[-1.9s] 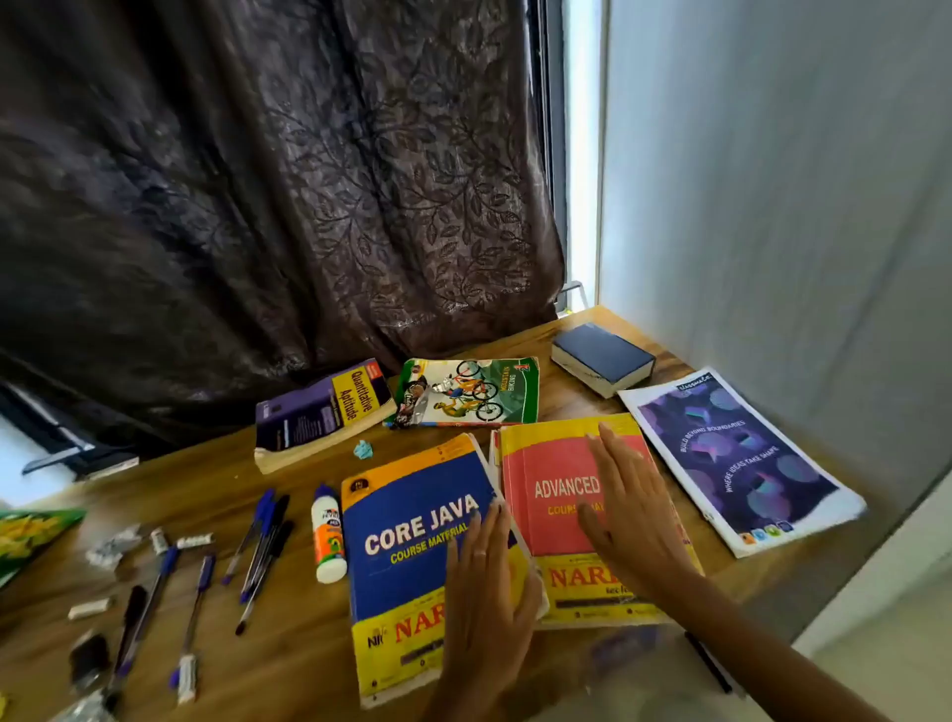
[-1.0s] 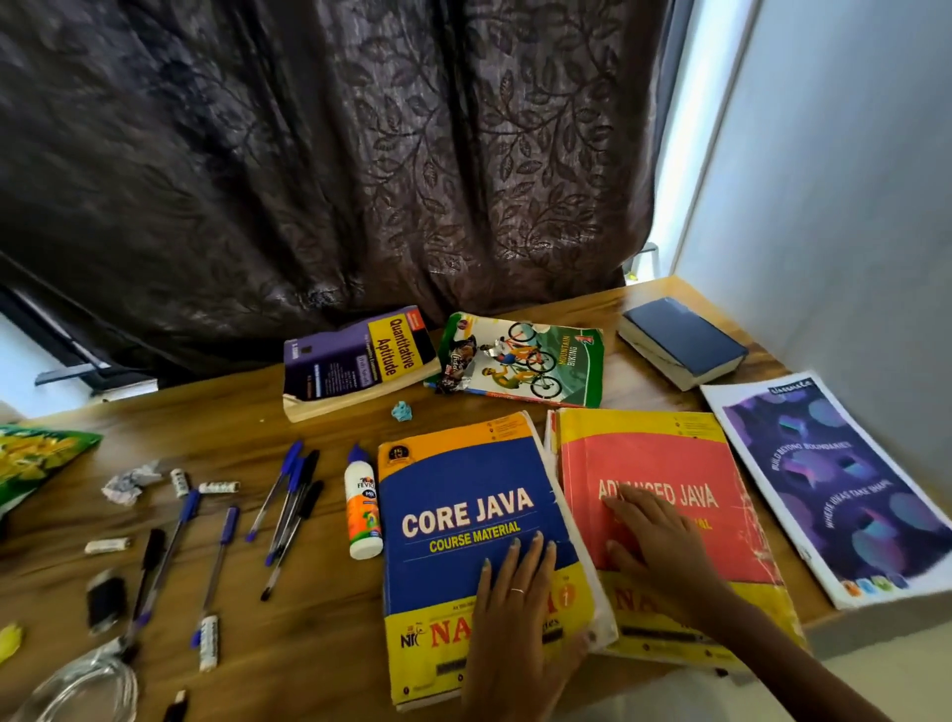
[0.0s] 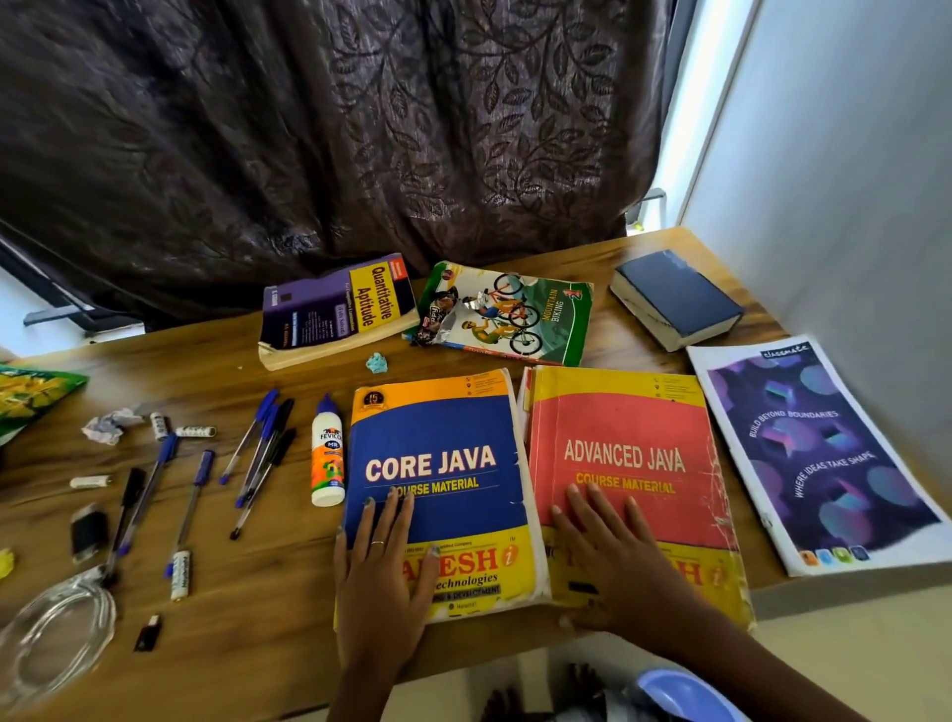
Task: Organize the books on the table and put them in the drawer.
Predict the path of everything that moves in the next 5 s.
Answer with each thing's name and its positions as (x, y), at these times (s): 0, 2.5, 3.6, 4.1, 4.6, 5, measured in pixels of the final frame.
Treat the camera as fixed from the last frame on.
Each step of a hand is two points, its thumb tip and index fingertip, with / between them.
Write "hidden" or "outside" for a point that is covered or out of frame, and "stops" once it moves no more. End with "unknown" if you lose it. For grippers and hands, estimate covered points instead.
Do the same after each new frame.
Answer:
red and yellow Advanced Java book: (628, 484) (564, 483) (560, 478) (558, 488) stops
left hand: (438, 546)/(407, 498) (501, 548)/(471, 491) (503, 532)/(451, 486) (399, 446)/(370, 400) (351, 410)/(323, 369) (351, 412)/(332, 374)
right hand: (562, 647)/(575, 531) (531, 615)/(518, 578) (546, 529)/(538, 503) (426, 377)/(423, 367) (377, 335)/(357, 315) (364, 321)/(338, 301)

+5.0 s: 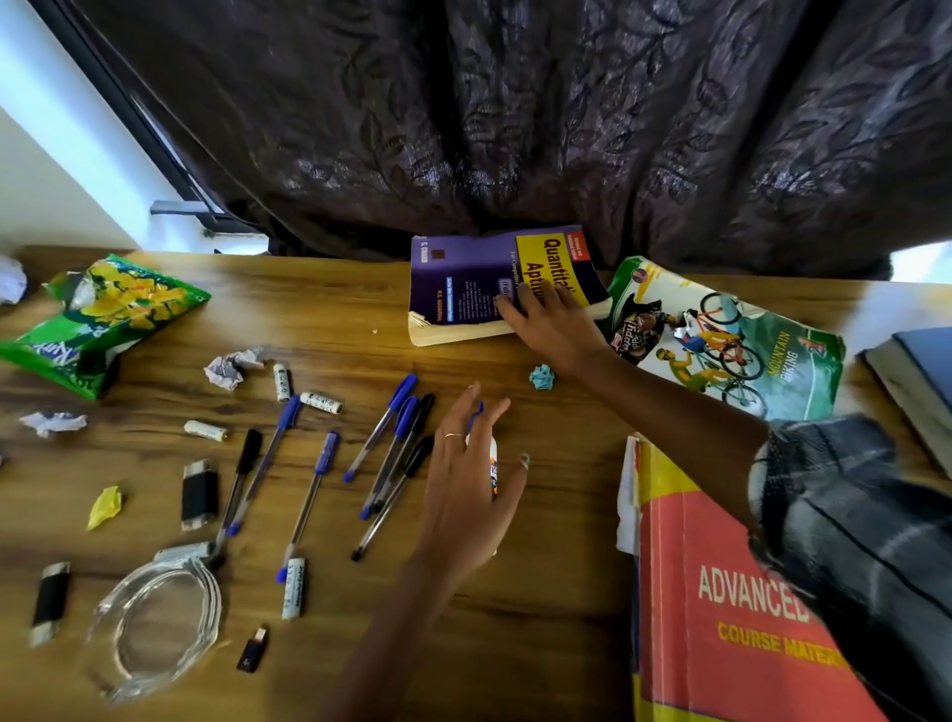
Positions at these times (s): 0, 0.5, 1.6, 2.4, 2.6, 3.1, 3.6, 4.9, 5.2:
purple Quantitative Aptitude book: (503, 280) (498, 269) (830, 613) (790, 640) (800, 646) (795, 641) (786, 625) stops
green Mountain Biking notebook: (724, 350) (724, 350) (724, 350) (724, 350) (724, 350) (724, 350) (717, 351) outside outside
left hand: (527, 456)/(510, 397) (545, 449)/(530, 387) (735, 676)/(680, 591) (732, 694)/(664, 618) (744, 690)/(671, 617) (758, 684)/(668, 602) (815, 585)/(741, 486) (796, 576)/(736, 484) (879, 607)/(811, 497)
right hand: (535, 316)/(508, 283) (549, 314)/(536, 289) (945, 571)/(924, 540) (877, 610)/(859, 535) (928, 630)/(928, 584) (902, 607)/(896, 570) (772, 440)/(768, 410) outside outside

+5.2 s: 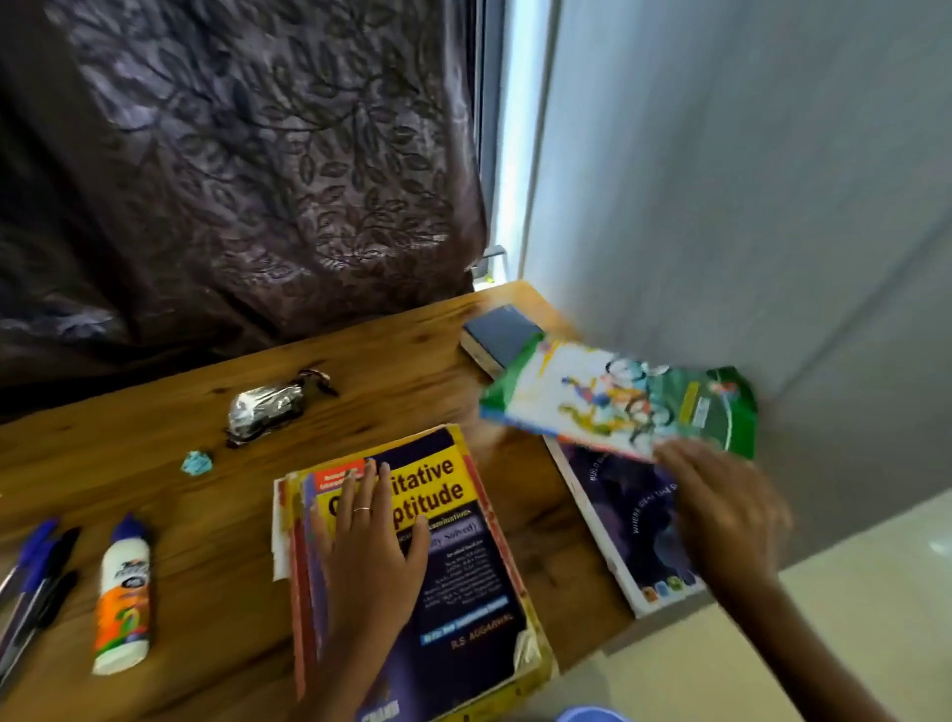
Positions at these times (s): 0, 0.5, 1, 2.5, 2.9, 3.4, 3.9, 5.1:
green Mountain Biking notebook: (622, 402) (621, 483) (653, 483) (653, 499) stops
thick dark blue hardcover book: (501, 338) (501, 338) (501, 338) (508, 342) (512, 353) (629, 409) (641, 433) (640, 434)
left hand: (425, 512)/(384, 459) (576, 522)/(539, 457) (593, 479)/(557, 421) (510, 417)/(498, 412) (483, 361)/(502, 370) (630, 441)/(624, 437) (652, 515)/(614, 456) outside
right hand: (688, 480)/(671, 450) (664, 608)/(657, 552) (644, 568)/(654, 542) (507, 383)/(540, 328) (520, 357)/(540, 325) (623, 458)/(660, 410) (636, 519)/(661, 458) (537, 700)/(538, 703)

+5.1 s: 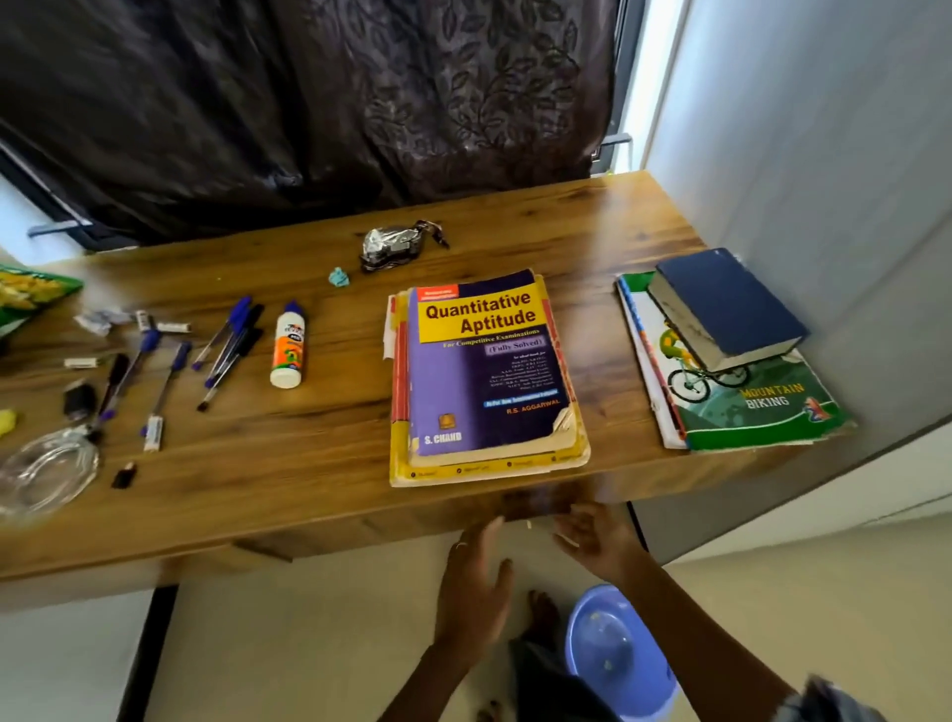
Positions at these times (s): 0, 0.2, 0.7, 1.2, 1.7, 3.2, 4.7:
red and yellow Advanced Java book: hidden hidden hidden hidden hidden (527, 653) (559, 528)
purple Quantitative Aptitude book: (486, 366) (486, 366) (486, 366) (486, 366) (486, 366) (520, 506) (593, 682)
wooden desk drawer: (513, 509) (519, 505) (526, 519) (528, 598) outside (541, 683) (541, 683)
left hand: (508, 559)/(497, 513) (521, 556)/(525, 493) (487, 503)/(469, 446) (488, 569)/(460, 497) (513, 660)/(475, 587) (471, 574)/(457, 572) (541, 708)/(497, 635)
right hand: (569, 516)/(569, 515) (563, 521)/(566, 503) (572, 554)/(573, 534) (615, 683)/(611, 682) outside (573, 539)/(576, 518) (642, 689)/(635, 596)

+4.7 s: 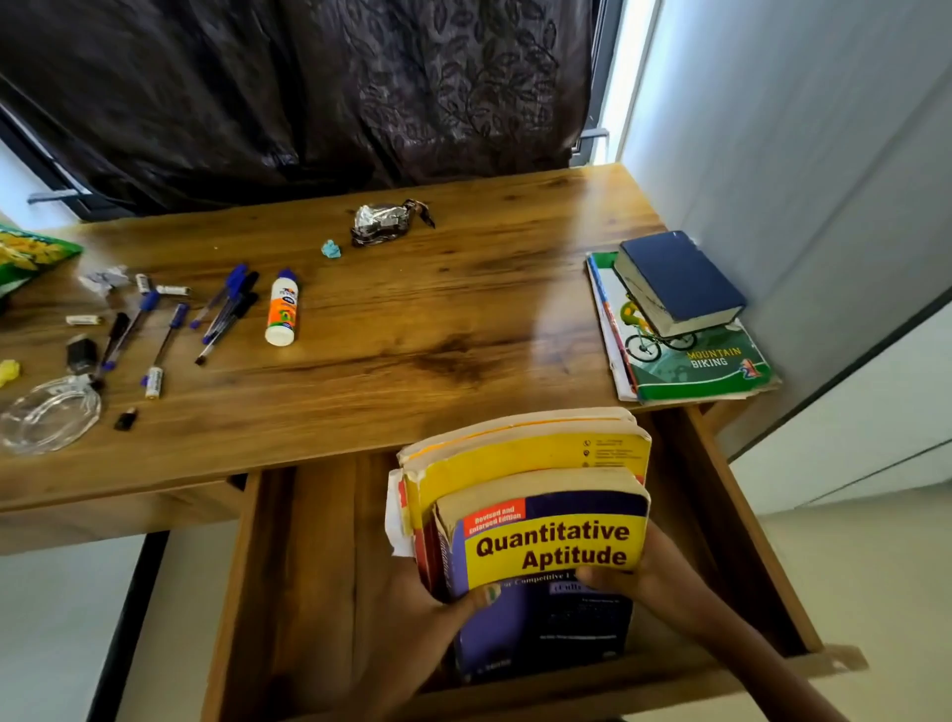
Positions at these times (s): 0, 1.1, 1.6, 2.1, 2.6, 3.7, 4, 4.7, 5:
red and yellow Advanced Java book: (521, 454) (589, 472) (592, 467) stops
purple Quantitative Aptitude book: (543, 573) (651, 587) (659, 583) (661, 578) (618, 599) stops
green Mountain Biking notebook: (677, 336) (677, 336) (677, 336) (677, 336) (677, 336) (638, 363) (633, 361) (648, 342) (637, 356)
thick dark blue hardcover book: (680, 281) (680, 281) (680, 281) (680, 281) (680, 281) (644, 301) (650, 323) (702, 583) (699, 595)
left hand: (499, 597)/(465, 551) (585, 580)/(537, 546) (593, 593)/(540, 558) (607, 588)/(555, 555) (596, 472)/(602, 465) (602, 387)/(608, 398) (602, 393)/(597, 384) (606, 370)/(595, 361) (600, 385)/(587, 366)
right hand: (583, 578)/(585, 515) (662, 555)/(669, 549) (656, 521)/(665, 484) (634, 548)/(646, 504) (640, 413)/(645, 357) (617, 346)/(672, 283) (622, 375)/(684, 316) (672, 664)/(718, 545) (731, 437)/(735, 432)

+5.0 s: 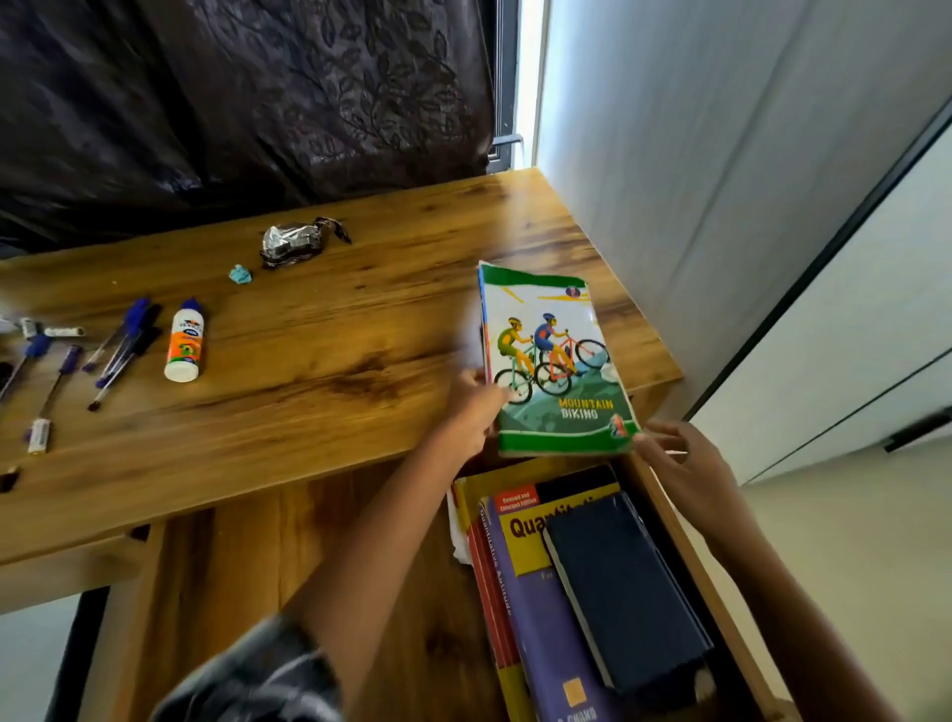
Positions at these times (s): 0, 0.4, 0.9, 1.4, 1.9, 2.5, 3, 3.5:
green Mountain Biking notebook: (550, 360) (455, 467) (328, 582) (393, 633) (402, 638) (404, 631) stops
purple and white Classmate notebook: hidden (379, 359) (331, 523) hidden hidden hidden hidden hidden
left hand: (513, 393)/(498, 376) (383, 534)/(378, 490) (297, 602)/(270, 554) (337, 640)/(308, 614) (382, 656)/(313, 624) (435, 705)/(407, 649) (517, 641)/(495, 569) (566, 635)/(546, 577)
right hand: (632, 435)/(638, 429) (493, 451)/(476, 450) (352, 594)/(358, 540) (433, 611)/(442, 591) (443, 655)/(465, 575) outside/(470, 641) (525, 564)/(552, 497) (557, 608)/(625, 510)

